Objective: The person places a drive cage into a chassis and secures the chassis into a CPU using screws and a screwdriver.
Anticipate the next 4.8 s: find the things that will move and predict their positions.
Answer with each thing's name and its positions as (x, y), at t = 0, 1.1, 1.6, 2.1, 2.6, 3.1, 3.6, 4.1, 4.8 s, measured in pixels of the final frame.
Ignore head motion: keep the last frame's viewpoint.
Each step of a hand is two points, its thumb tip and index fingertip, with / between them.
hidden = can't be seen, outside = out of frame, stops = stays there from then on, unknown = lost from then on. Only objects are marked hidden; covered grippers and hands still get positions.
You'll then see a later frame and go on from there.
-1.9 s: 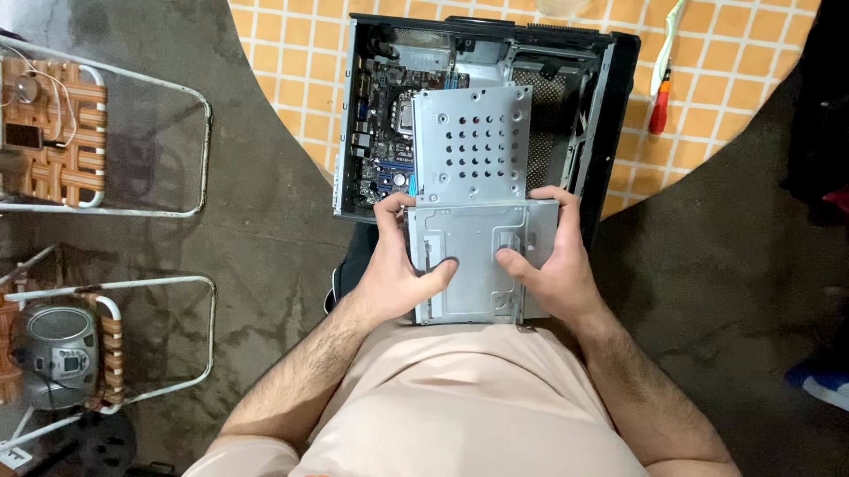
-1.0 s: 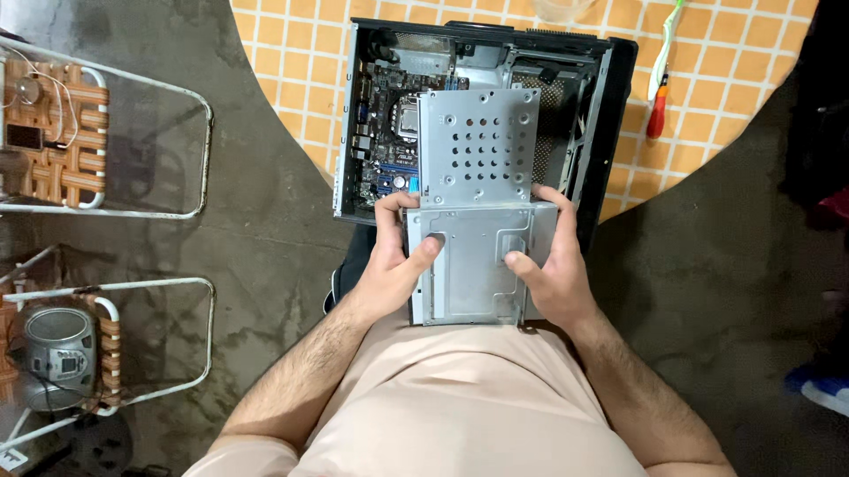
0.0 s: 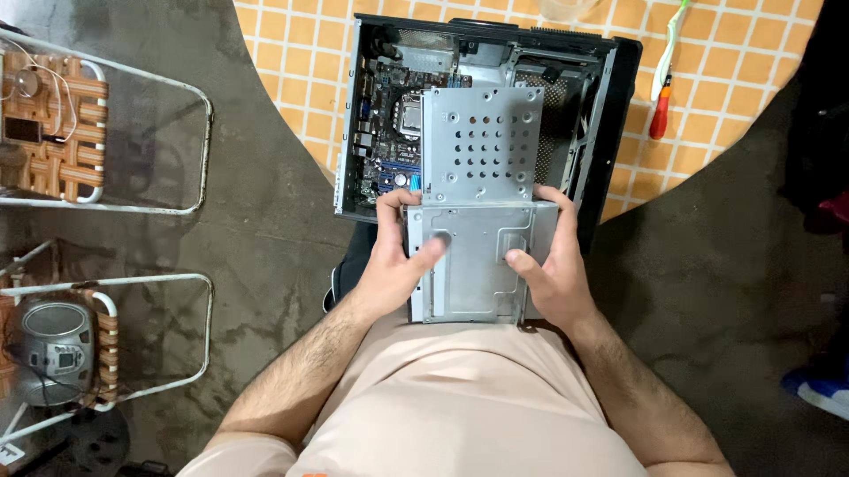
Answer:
left hand: (440, 238)/(419, 209) (445, 250)/(417, 204) (445, 251)/(418, 204) (446, 249)/(416, 202) (448, 248)/(421, 202) (447, 248)/(412, 205) (448, 248)/(411, 208) (447, 247)/(403, 218) (435, 247)/(406, 219)
right hand: (505, 252)/(537, 186) (489, 255)/(540, 190) (487, 257)/(536, 191) (489, 250)/(546, 179) (498, 246)/(553, 179) (492, 251)/(541, 187) (491, 248)/(541, 181) (491, 251)/(536, 190) (495, 250)/(537, 194)

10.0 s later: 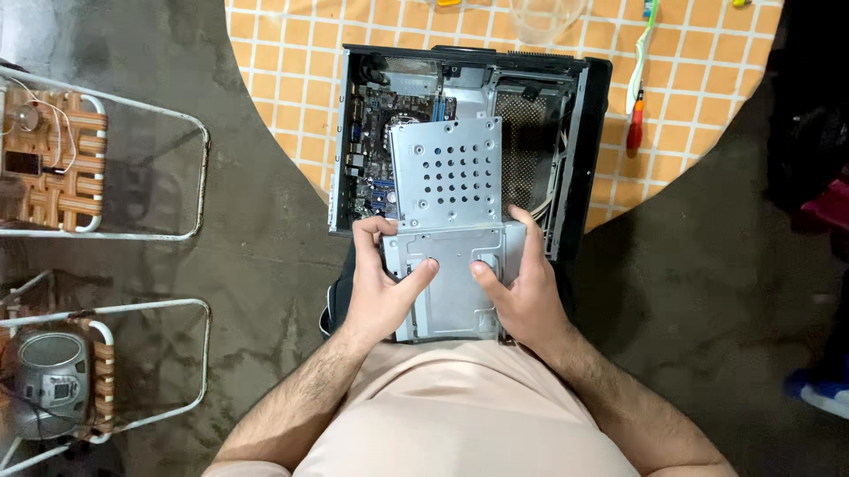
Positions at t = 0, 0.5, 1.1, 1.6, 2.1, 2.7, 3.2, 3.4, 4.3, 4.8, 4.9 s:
silver metal drive cage: (451, 229) (451, 227) (442, 210) (444, 193) (446, 190) (465, 212) (464, 222) (463, 217) (466, 228) stops
left hand: (431, 262)/(392, 233) (430, 263)/(413, 227) (416, 243)/(387, 211) (423, 222)/(392, 190) (428, 218)/(397, 189) (416, 230)/(408, 216) (401, 239)/(398, 216) (398, 233)/(402, 208) (414, 243)/(405, 228) (414, 245)/(408, 231) (415, 243)/(412, 232)
right hand: (475, 264)/(513, 204) (474, 265)/(518, 203) (555, 165)/(526, 130) (523, 34)/(522, 33) (523, 18)/(525, 18) (498, 198)/(493, 197) (552, 197)/(542, 208) (547, 192)/(536, 205) (543, 199)/(532, 212) (529, 203)/(524, 217) (528, 204)/(526, 218)

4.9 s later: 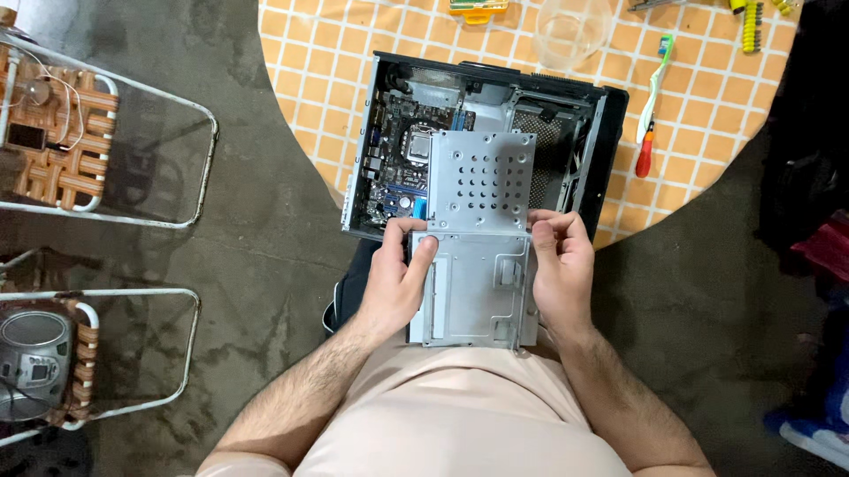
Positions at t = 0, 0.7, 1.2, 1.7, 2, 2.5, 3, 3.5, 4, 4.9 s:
small screw: hidden hidden (510, 244) (465, 233) (465, 234) (453, 240) hidden hidden hidden hidden
left hand: (428, 246)/(425, 236) (438, 240)/(431, 231) (436, 239)/(429, 231) (443, 236)/(428, 229) (443, 240)/(426, 229) (438, 238)/(432, 230) (440, 239)/(431, 230) stops
right hand: (542, 218)/(538, 232) (586, 217)/(584, 212) (509, 240)/(515, 237) (469, 222)/(470, 231) (470, 226)/(468, 234) (459, 236)/(460, 241) (460, 234)/(473, 242) (457, 234)/(471, 235) (468, 241)/(466, 242) (458, 238)/(468, 239)

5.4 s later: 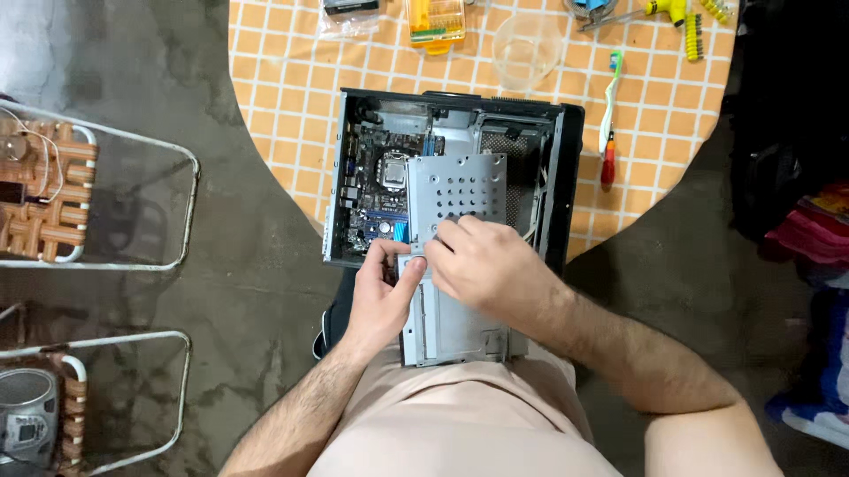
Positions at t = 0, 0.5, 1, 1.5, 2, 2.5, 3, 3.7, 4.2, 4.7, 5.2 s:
red-handled screwdriver: (609, 160) (609, 157) (641, 155) (483, 257) (452, 269) hidden hidden hidden hidden hidden (630, 206)
right hand: (425, 257)/(447, 264) (602, 148)/(611, 165) (642, 168)/(647, 162) (481, 262)/(484, 239) (442, 262)/(435, 263) (432, 267)/(412, 265) (442, 254)/(432, 262) (427, 274)/(461, 274) (461, 250)/(465, 276) (465, 250)/(464, 272) (595, 217)/(617, 193)

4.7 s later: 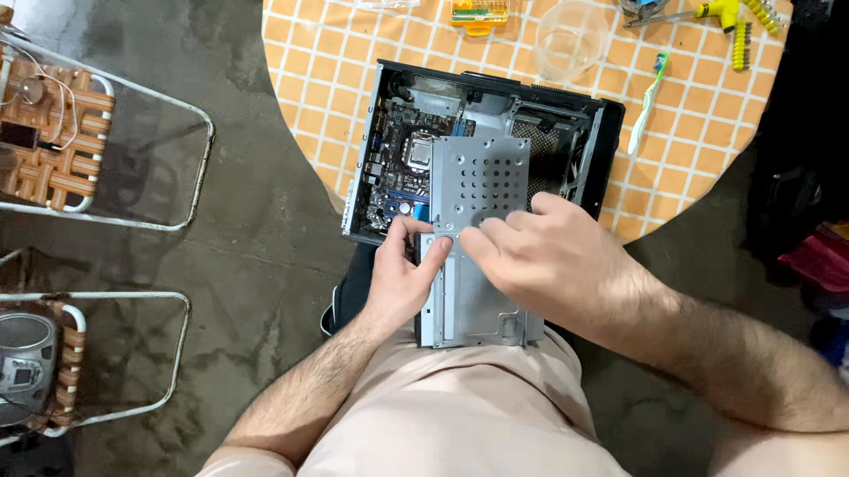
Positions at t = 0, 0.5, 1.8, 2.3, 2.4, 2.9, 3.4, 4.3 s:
silver metal drive cage: (479, 241) (488, 232) (491, 203) (485, 205) (483, 204) (457, 211) (442, 189) (464, 214)
red-handled screwdriver: hidden (676, 207) (577, 210) (574, 207) (573, 207) (540, 210) (523, 197) (590, 219)
left hand: (445, 241)/(431, 237) (440, 253)/(421, 243) (436, 247)/(438, 237) (430, 254)/(437, 224) (428, 254)/(437, 225) (416, 245)/(417, 221) (384, 210)/(399, 196) (409, 246)/(415, 225)
right hand: (501, 235)/(498, 257) (636, 215)/(662, 192) (569, 242)/(561, 228) (563, 222)/(551, 211) (560, 221)/(547, 209) (525, 214)/(518, 201) (499, 208)/(495, 196) (602, 240)/(601, 202)

